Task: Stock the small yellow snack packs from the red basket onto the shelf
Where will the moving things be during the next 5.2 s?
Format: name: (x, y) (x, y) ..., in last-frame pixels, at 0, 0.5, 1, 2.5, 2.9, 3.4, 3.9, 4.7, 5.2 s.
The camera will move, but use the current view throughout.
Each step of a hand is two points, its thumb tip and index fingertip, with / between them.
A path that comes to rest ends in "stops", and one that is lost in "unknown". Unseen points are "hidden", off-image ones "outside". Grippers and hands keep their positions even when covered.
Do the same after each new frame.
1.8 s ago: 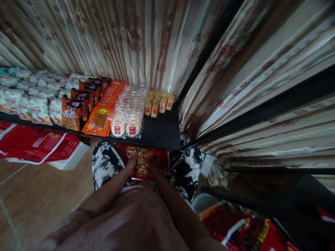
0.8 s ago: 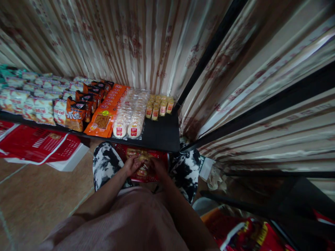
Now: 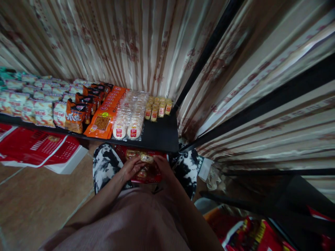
small yellow snack pack: (147, 159) (148, 156) (150, 150) (159, 139) (162, 137) (165, 127) (164, 118) (162, 115) (161, 115)
left hand: (141, 157)/(142, 157) (141, 156)/(142, 156) (144, 153)/(144, 147) (157, 133)/(161, 128) (160, 132)/(164, 128) (161, 129)/(164, 124) (165, 124)/(166, 122) (162, 122)/(164, 120) (162, 123)/(163, 122)
right hand: (153, 156)/(152, 161) (155, 152)/(153, 155) (156, 147)/(156, 147) (161, 144)/(161, 140) (161, 139)/(163, 135) (163, 131)/(165, 128) (164, 124)/(165, 120) stops

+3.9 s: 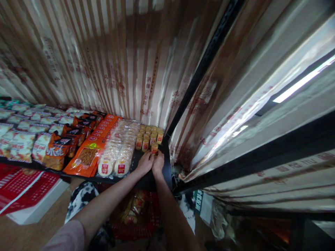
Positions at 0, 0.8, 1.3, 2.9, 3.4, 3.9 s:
left hand: (154, 157)/(156, 155) (152, 154)/(154, 152) (152, 155)/(154, 153) (126, 216)/(128, 215) unknown
right hand: (154, 155)/(156, 150) (153, 154)/(155, 147) (154, 155)/(154, 148) (128, 220)/(125, 223) (129, 223)/(127, 228) (133, 217)/(129, 218)

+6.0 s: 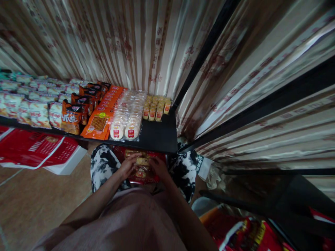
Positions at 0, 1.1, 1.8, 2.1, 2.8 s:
small yellow snack pack: (142, 161) (147, 156) (149, 153) (153, 147) (169, 125)
left hand: (140, 161)/(142, 155) (142, 156)/(142, 155) (144, 149)/(144, 153) (150, 142)/(148, 145) (166, 130)/(168, 128)
right hand: (150, 160)/(148, 159) (158, 150)/(155, 165) (157, 153)/(156, 148) (153, 152)/(153, 142) (166, 130)/(169, 127)

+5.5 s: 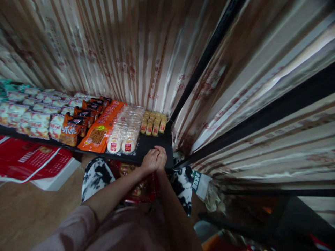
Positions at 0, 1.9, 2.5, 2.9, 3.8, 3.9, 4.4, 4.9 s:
small yellow snack pack: hidden hidden hidden (137, 184) (139, 181) (139, 180) (139, 179) (140, 177)
left hand: (161, 156)/(162, 155) (132, 195)/(136, 196) (133, 194)/(136, 195) (135, 190)/(138, 185) (137, 185)/(137, 184) (137, 185)/(137, 183) (139, 183)/(138, 180) (138, 179)/(138, 174)

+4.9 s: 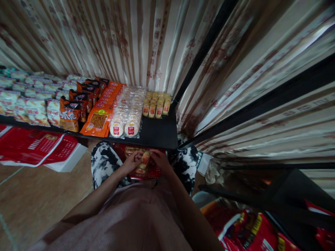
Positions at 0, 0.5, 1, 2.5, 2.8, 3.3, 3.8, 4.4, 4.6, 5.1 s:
small yellow snack pack: (146, 158) (146, 158) (145, 155) (152, 141) (153, 140) (156, 136) (162, 130) (169, 119) (170, 117) (169, 112)
left hand: (144, 160)/(144, 155) (146, 157)/(146, 158) (146, 160)/(145, 156) (148, 144)/(148, 142) (150, 143)/(150, 141) (154, 141)/(153, 137) (159, 138)/(160, 133) (167, 127)/(168, 124) (168, 125)/(171, 121) (168, 120)/(171, 116)
right hand: (151, 153)/(148, 152) (151, 150)/(149, 152) (150, 150)/(148, 147) (153, 146)/(152, 139) (156, 143)/(156, 137) (159, 140)/(158, 134) (164, 134)/(164, 128) (166, 127)/(170, 120) (167, 124)/(171, 118) (167, 118)/(171, 113)

